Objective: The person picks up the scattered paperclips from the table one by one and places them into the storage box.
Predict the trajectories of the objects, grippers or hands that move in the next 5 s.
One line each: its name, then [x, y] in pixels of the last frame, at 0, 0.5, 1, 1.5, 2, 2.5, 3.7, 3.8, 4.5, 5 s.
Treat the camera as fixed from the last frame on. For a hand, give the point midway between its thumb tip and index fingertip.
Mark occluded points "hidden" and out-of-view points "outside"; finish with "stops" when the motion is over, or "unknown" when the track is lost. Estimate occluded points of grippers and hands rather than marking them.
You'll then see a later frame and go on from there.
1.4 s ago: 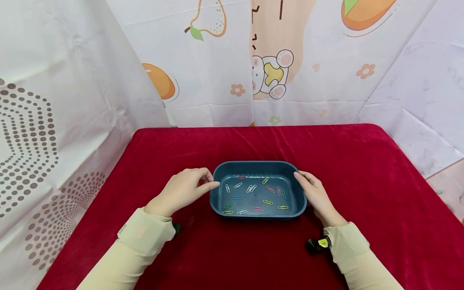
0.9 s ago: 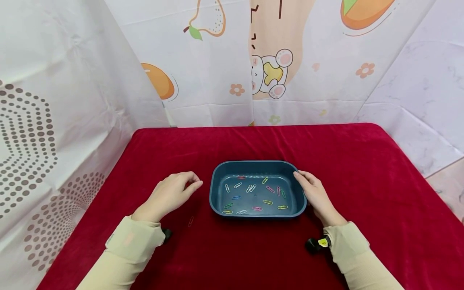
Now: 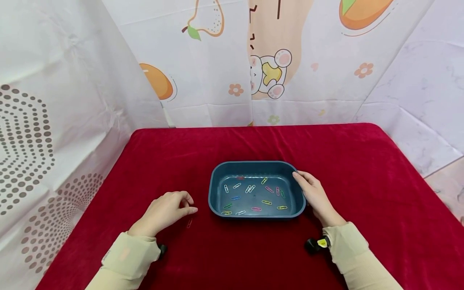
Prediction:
red paperclip: [189, 223] hidden hidden hidden hidden [192, 209] [209, 182] [211, 180] [227, 182] [239, 183]
left hand: [190, 211] [190, 221] [188, 225] [189, 227] [190, 221] [190, 209] [207, 187] [209, 186] [222, 182] [239, 191]

